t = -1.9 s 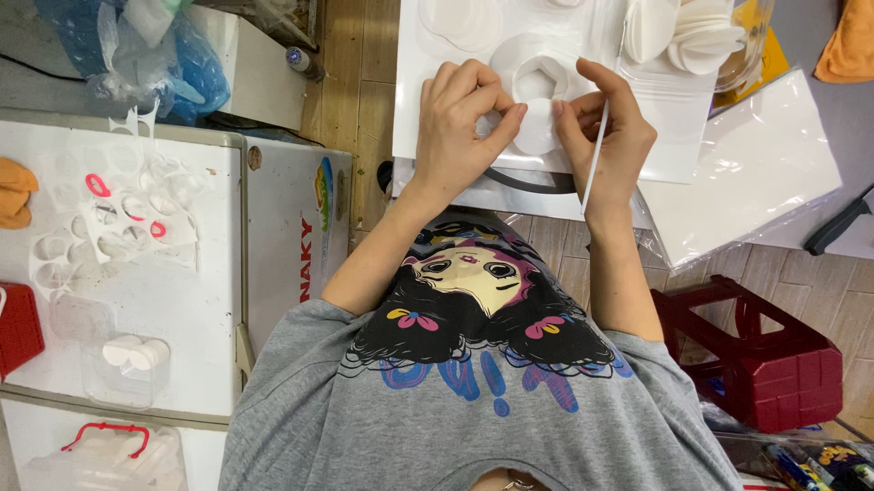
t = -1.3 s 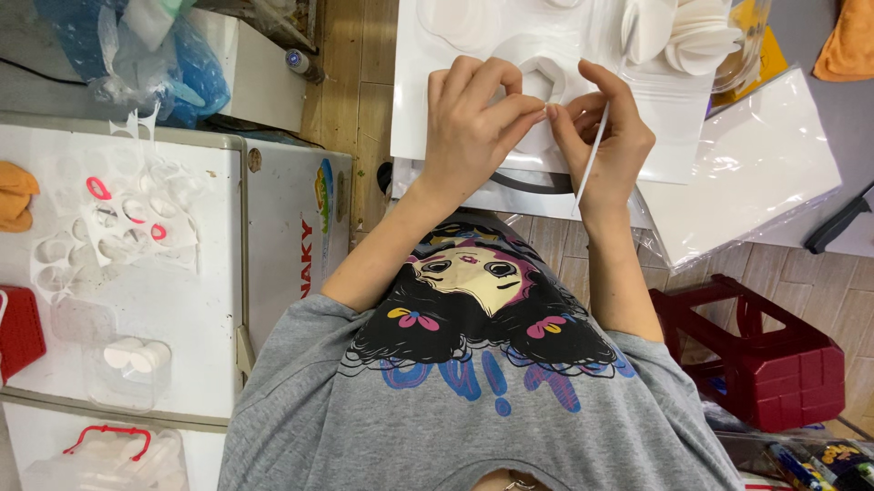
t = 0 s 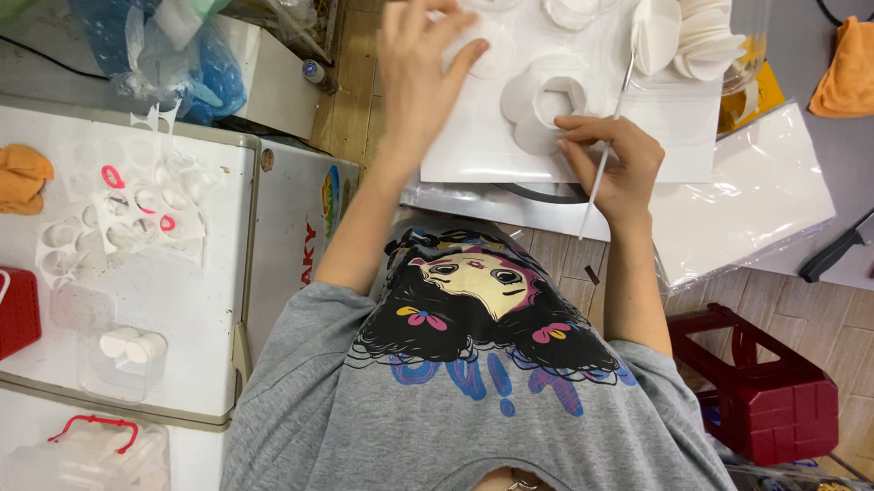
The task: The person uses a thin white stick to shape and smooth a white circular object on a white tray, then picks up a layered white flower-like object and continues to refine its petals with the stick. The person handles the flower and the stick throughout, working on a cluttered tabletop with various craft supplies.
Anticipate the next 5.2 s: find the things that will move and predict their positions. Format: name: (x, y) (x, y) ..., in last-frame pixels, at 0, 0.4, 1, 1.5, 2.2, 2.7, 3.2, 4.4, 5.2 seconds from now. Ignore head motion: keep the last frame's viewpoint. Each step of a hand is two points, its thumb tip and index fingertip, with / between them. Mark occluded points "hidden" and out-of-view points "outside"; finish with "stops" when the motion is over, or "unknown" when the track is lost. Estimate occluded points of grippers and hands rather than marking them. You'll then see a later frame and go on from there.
thin white brush: (606, 147) (610, 160) (744, 144) (696, 156) (640, 171) (613, 198) (621, 155) (608, 130) (602, 117)
white layered paper flower: (553, 104) (550, 90) (550, 90) (550, 90) (558, 86) (557, 91) (553, 81) (551, 87) (554, 91)
white paper disc: hidden (468, 24) (472, 43) (519, 132) (527, 140) (528, 143) (541, 143) (546, 134) (546, 144)
left hand: (486, 47)/(473, 19) (479, 54)/outside (456, 37)/outside (535, 113)/(544, 100) (540, 117)/(543, 103) (540, 119)/(542, 109) (540, 121)/(525, 97) (541, 112)/(534, 107) (550, 123)/(537, 118)
right hand: (564, 140)/(575, 137) (564, 145)/(580, 144) (748, 107)/(751, 89) outside (626, 138)/(647, 153) (597, 167)/(616, 184) (575, 143)/(590, 145) (563, 111)/(598, 134) (564, 126)/(586, 135)

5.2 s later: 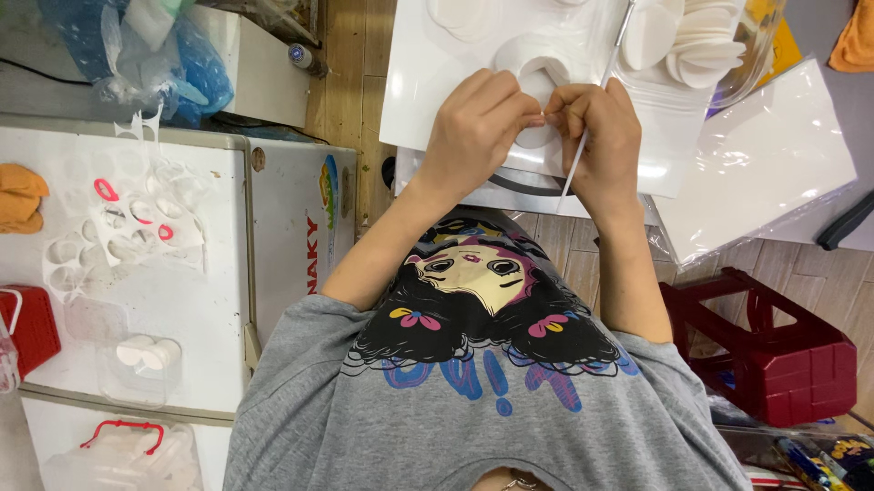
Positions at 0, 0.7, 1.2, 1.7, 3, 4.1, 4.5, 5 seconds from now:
thin white brush: (595, 106) (702, 125) hidden hidden (645, 180) (636, 177) (622, 161) (582, 114)
white layered paper flower: (542, 82) (549, 99) (538, 91) (538, 91) (530, 91) (531, 82) (521, 72) (521, 63)
white paper disc: hidden hidden hidden hidden outside (569, 145) (549, 140) (514, 106)
glossy white board: (549, 74) (549, 74) (558, 61) (562, 62) (562, 62) (548, 70) (537, 61) (534, 62)
left hand: (540, 117)/(525, 113) (542, 125)/(529, 112) (560, 114)/(561, 58) (529, 135)/(555, 43) outside (533, 142)/(523, 96) (486, 85)/(479, 68) (502, 84)/(478, 107)
right hand: (556, 117)/(578, 127) (719, 102)/(710, 65) unknown

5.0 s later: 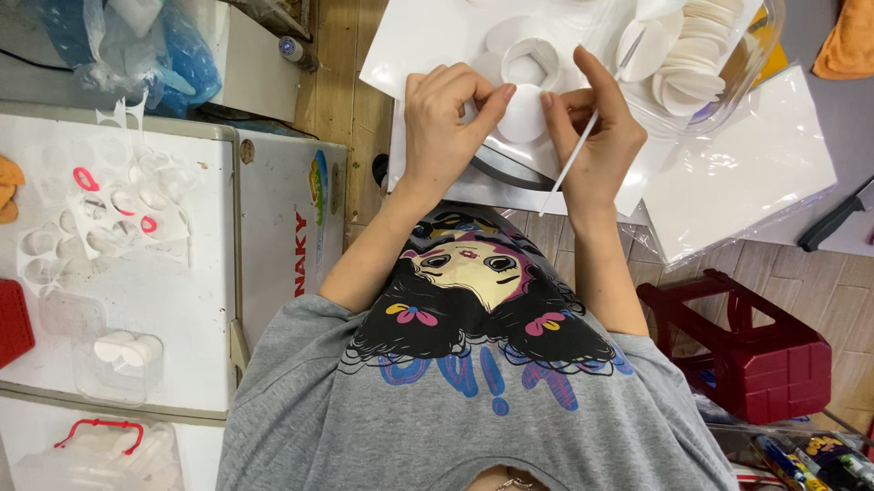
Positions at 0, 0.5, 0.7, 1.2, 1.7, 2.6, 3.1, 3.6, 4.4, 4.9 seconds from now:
thin white brush: (591, 123) (592, 116) (590, 117) (573, 118) (578, 119) (709, 171) hidden hidden (648, 182) (643, 189)
white layered paper flower: (529, 68) (531, 68) (530, 68) (530, 79) (537, 85) (557, 115) (531, 89) (539, 94) (541, 95) (534, 99)
glossy white board: (541, 65) (541, 65) (541, 65) (541, 65) (541, 65) (562, 74) (569, 61) stops
left hand: (513, 91)/(487, 113) (519, 88)/(493, 103) (531, 99)/(516, 94) (531, 98)/(518, 94) (530, 107)/(526, 98) (577, 94)/(578, 28) (553, 124)/(554, 25) (528, 126)/(562, 25) (561, 140)/(556, 46) (547, 132)/(560, 55)
right hand: (548, 98)/(578, 53) (546, 99)/(580, 50) (543, 101)/(578, 50) (539, 101)/(546, 59) (544, 110)/(553, 96) (712, 128)/(727, 115) unknown

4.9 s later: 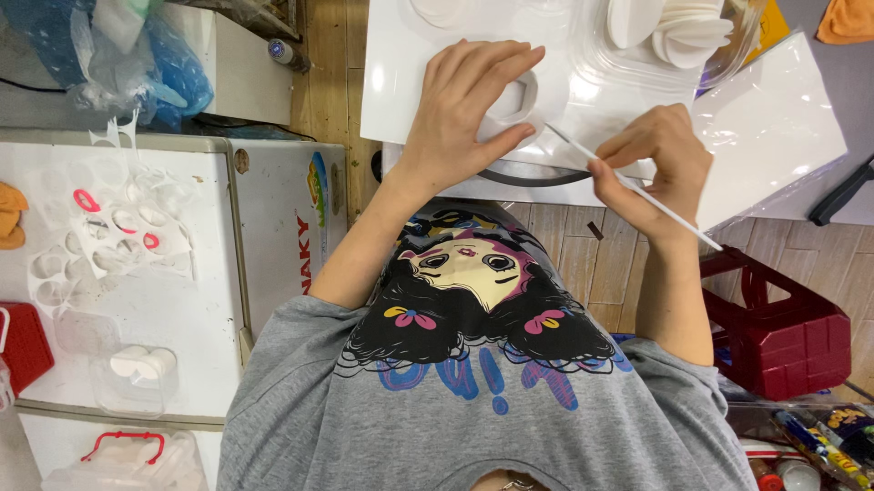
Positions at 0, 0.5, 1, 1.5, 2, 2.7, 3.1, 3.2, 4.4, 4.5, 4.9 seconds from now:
thin white brush: (632, 185) (618, 191) (627, 194) (647, 189) (662, 195) (640, 136) (635, 130) (641, 117) (595, 72) (596, 72) (597, 83)
white layered paper flower: (515, 98) (512, 112) (525, 113) (527, 110) (509, 118) (509, 118) (509, 118) (509, 118) (509, 118) (509, 118) (517, 127)
white paper disc: hidden hidden hidden hidden hidden (444, 5) (445, 6) (483, 35) (526, 92) (526, 93) (531, 102)
left hand: (530, 131)/(536, 53) (490, 146)/(524, 73) (528, 150)/(516, 75) (506, 128)/(497, 117) (455, 43)/(443, 3) (440, 18)/outside (442, 4)/outside (461, 29)/outside (516, 68)/(516, 57) (519, 71)/(517, 60) (524, 85)/(526, 70)
right hand: (591, 153)/(618, 163) (584, 165)/(608, 175) (587, 166)/(612, 176) (601, 162)/(624, 177) (620, 154)/(621, 127) (618, 117)/(597, 105) (602, 106)/(591, 97) (592, 96)/(596, 88) (539, 70)/(580, 70) (538, 74)/(580, 68) (540, 86)/(571, 79)

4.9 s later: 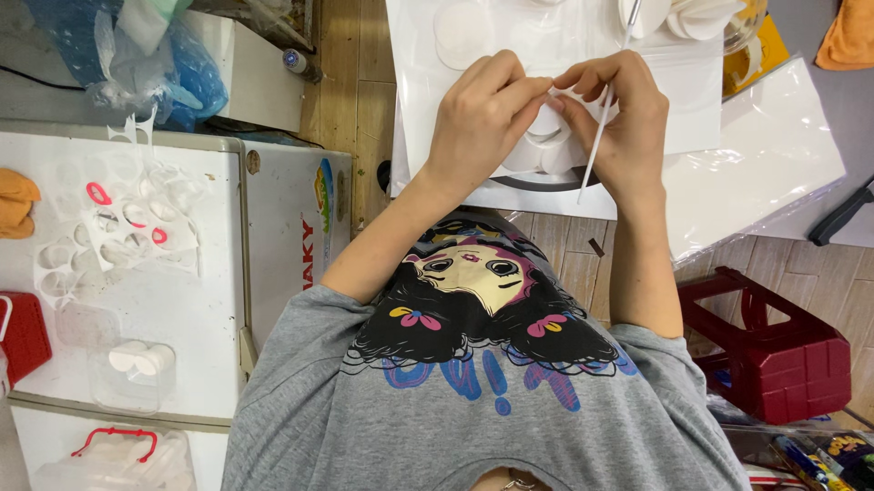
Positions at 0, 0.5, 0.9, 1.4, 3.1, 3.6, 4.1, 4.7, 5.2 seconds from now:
thin white brush: (609, 98) (611, 107) (608, 111) (619, 178) (790, 71) hidden hidden (658, 159) (671, 143)
white layered paper flower: (545, 134) (553, 137) (558, 143) (562, 128) (552, 108) (542, 83) (545, 72) (547, 75) (550, 79)
left hand: (539, 97)/(541, 83) (546, 101)/(532, 106) (544, 111)/(530, 112) (525, 129)/(522, 122) (536, 142)/(519, 132) (540, 114)/(529, 109) (541, 116)/(532, 106) (536, 117)/(530, 106) (524, 117)/(526, 111)
right hand: (554, 99)/(585, 94) (562, 106)/(589, 115) (562, 105)/(590, 113) (573, 165)/(601, 161) (750, 39)/outside unknown

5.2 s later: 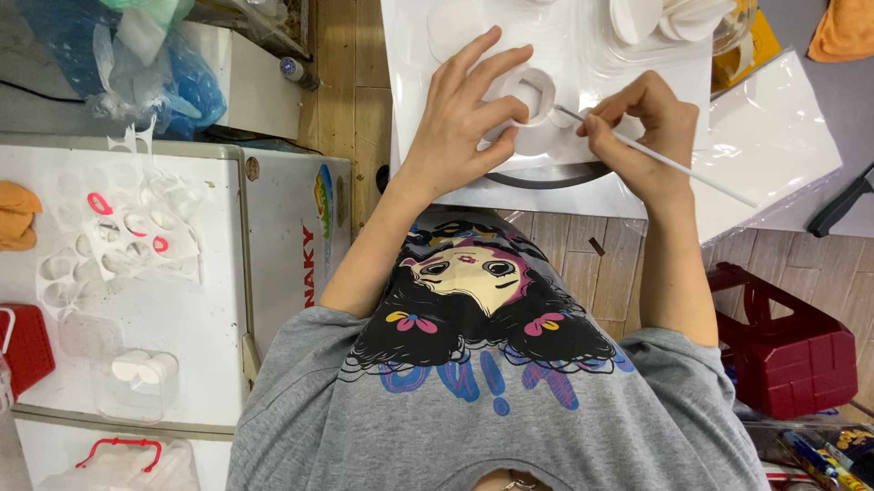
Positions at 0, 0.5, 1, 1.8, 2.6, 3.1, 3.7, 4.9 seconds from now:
thin white brush: (655, 155) (661, 155) (652, 168) (639, 149) (591, 128) (589, 130) (575, 144) (791, 95)
white paper disc: hidden hidden hidden (490, 51) (525, 109) (522, 104) (520, 149) hidden
left hand: (510, 131)/(511, 126) (510, 131)/(515, 123) (466, 50)/outside (479, 60)/(465, 30) (521, 116)/(493, 108) (523, 114)/(495, 92) (527, 140)/(510, 126) (527, 127)/(510, 115)
right hand: (591, 116)/(613, 119) (597, 121)/(615, 126) (619, 120)/(640, 121) (594, 111)/(599, 104) (540, 96)/(576, 107) (543, 93)/(578, 108) (535, 129)/(570, 143) (679, 30)/(681, 3)

